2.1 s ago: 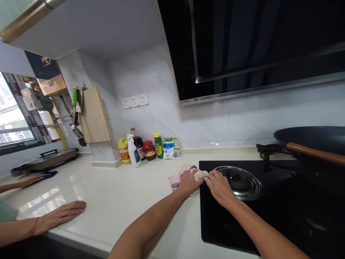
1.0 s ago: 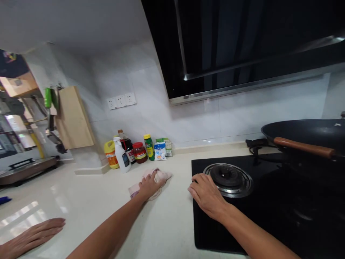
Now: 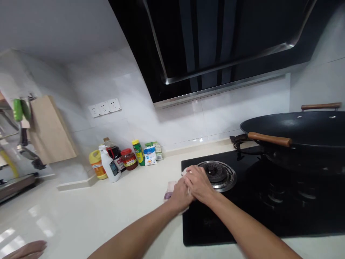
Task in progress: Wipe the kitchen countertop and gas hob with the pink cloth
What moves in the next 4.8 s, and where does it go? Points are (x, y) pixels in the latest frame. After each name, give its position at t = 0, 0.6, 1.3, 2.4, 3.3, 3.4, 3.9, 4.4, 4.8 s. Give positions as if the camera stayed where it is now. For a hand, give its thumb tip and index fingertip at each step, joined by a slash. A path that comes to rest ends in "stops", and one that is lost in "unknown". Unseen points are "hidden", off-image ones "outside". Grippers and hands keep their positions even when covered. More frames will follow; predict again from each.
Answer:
pink cloth with purple stripe: (176, 191) (181, 226) (176, 169) (139, 202) (100, 245) (94, 242) (160, 213) (175, 203) (184, 204)
left hand: (198, 190)/(197, 180) (190, 252)/(189, 216) (184, 166)/(180, 160) (149, 196)/(144, 189) (110, 241)/(109, 225) (107, 235)/(104, 223) (174, 217)/(167, 199) (188, 197)/(179, 182) (196, 213)/(184, 180)
right hand: (185, 176)/(185, 179) (191, 173)/(191, 178) (186, 179)/(187, 182) (185, 184)/(186, 188) (190, 184)/(192, 188) (190, 184)/(191, 188) (189, 181)/(190, 184) (183, 191)/(182, 183) (194, 188)/(190, 188)

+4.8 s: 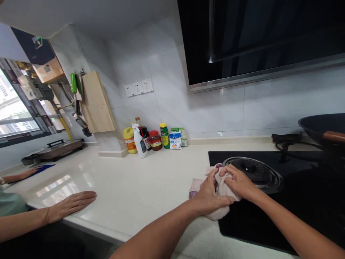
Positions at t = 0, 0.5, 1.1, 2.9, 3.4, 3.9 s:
pink cloth with purple stripe: (217, 191) (215, 191) (207, 168) (222, 201) (197, 163) (201, 193)
left hand: (234, 204)/(218, 169) (209, 170)/(205, 162) (228, 190)/(223, 179) (215, 178)/(217, 175) (214, 175)/(212, 167) (209, 171)/(209, 166)
right hand: (228, 179)/(222, 177) (214, 193)/(212, 178) (212, 175)/(208, 168) (221, 193)/(215, 185) (196, 166)/(197, 158) (199, 190)/(195, 182)

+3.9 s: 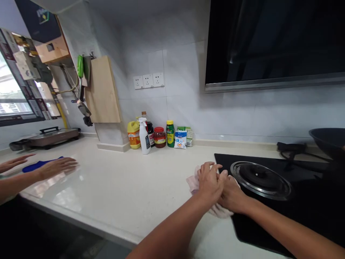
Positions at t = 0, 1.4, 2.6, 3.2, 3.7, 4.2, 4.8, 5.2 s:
pink cloth with purple stripe: (212, 194) (221, 167) (290, 198) (298, 186) (292, 175) (296, 203) (241, 192) (217, 166)
left hand: (224, 173)/(223, 167) (233, 185)/(227, 173) (245, 204)/(238, 192) (246, 206)/(238, 192) (247, 207)/(238, 193) (247, 204)/(238, 192) (238, 190)/(231, 178) (240, 189)/(230, 176)
right hand: (210, 192)/(205, 183) (220, 171)/(219, 163) (287, 188)/(287, 185) (290, 175)/(288, 171) (287, 168)/(287, 166) (293, 200)/(289, 195) (232, 188)/(227, 181) (216, 167)/(215, 162)

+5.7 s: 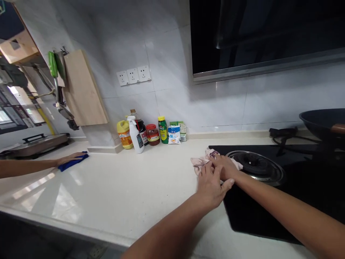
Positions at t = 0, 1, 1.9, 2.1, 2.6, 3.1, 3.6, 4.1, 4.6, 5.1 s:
pink cloth with purple stripe: (212, 161) (235, 185) (231, 189) (226, 190) (222, 190) (218, 185) (209, 163) (205, 147) (206, 164) (211, 203)
left hand: (233, 182)/(223, 167) (229, 179)/(226, 170) (243, 204)/(230, 168) (236, 193)/(227, 170) (245, 209)/(237, 180) (237, 194)/(234, 179) (223, 160)/(218, 153) (217, 142)/(210, 140) (220, 159)/(215, 156) (225, 208)/(220, 192)
right hand: (211, 167)/(209, 160) (228, 182)/(224, 174) (234, 171)/(237, 178) (233, 172)/(234, 181) (242, 160)/(240, 166) (243, 160)/(240, 166) (230, 172)/(232, 179) (228, 170)/(227, 175) (232, 167)/(230, 172) (230, 170)/(229, 177)

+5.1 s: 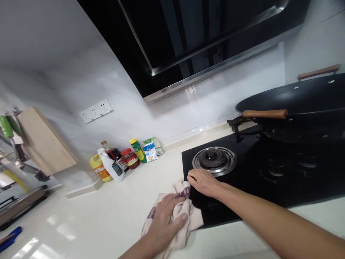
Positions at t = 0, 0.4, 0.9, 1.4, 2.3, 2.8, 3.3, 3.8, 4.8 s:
pink cloth with purple stripe: (174, 214) (174, 176) (173, 167) (164, 208) (162, 172) (162, 174) (153, 203) (155, 189) (163, 183)
left hand: (185, 214)/(184, 200) (182, 167)/(180, 165) (181, 160)/(178, 158) (173, 202)/(175, 194) (169, 163)/(166, 162) (169, 166)/(165, 164) (163, 193)/(163, 187) (164, 179)/(163, 177) (171, 174)/(167, 171)
right hand: (190, 175)/(192, 182) (191, 177)/(192, 178) (191, 182)/(192, 178) stops

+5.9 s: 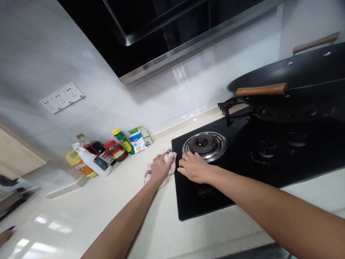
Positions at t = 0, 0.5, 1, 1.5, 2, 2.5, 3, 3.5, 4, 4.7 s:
pink cloth with purple stripe: (161, 168) (161, 161) (161, 177) (162, 189) (174, 185) (172, 199) (175, 188) (183, 179) (186, 176) (185, 178)
left hand: (171, 157)/(168, 154) (171, 152)/(167, 150) (172, 166)/(168, 161) (175, 179)/(172, 173) (187, 188)/(185, 178) (168, 177)/(170, 171) (159, 165)/(163, 171) (160, 166)/(165, 172) (163, 168)/(169, 171) (163, 168)/(170, 170)
right hand: (178, 169)/(182, 168) (178, 168)/(181, 167) (178, 166)/(182, 168) (178, 165)/(184, 170) (179, 159)/(186, 166) (172, 179)/(170, 174) (177, 197)/(177, 189) (182, 190)/(175, 174) (179, 179)/(182, 173) (178, 179)/(180, 175)

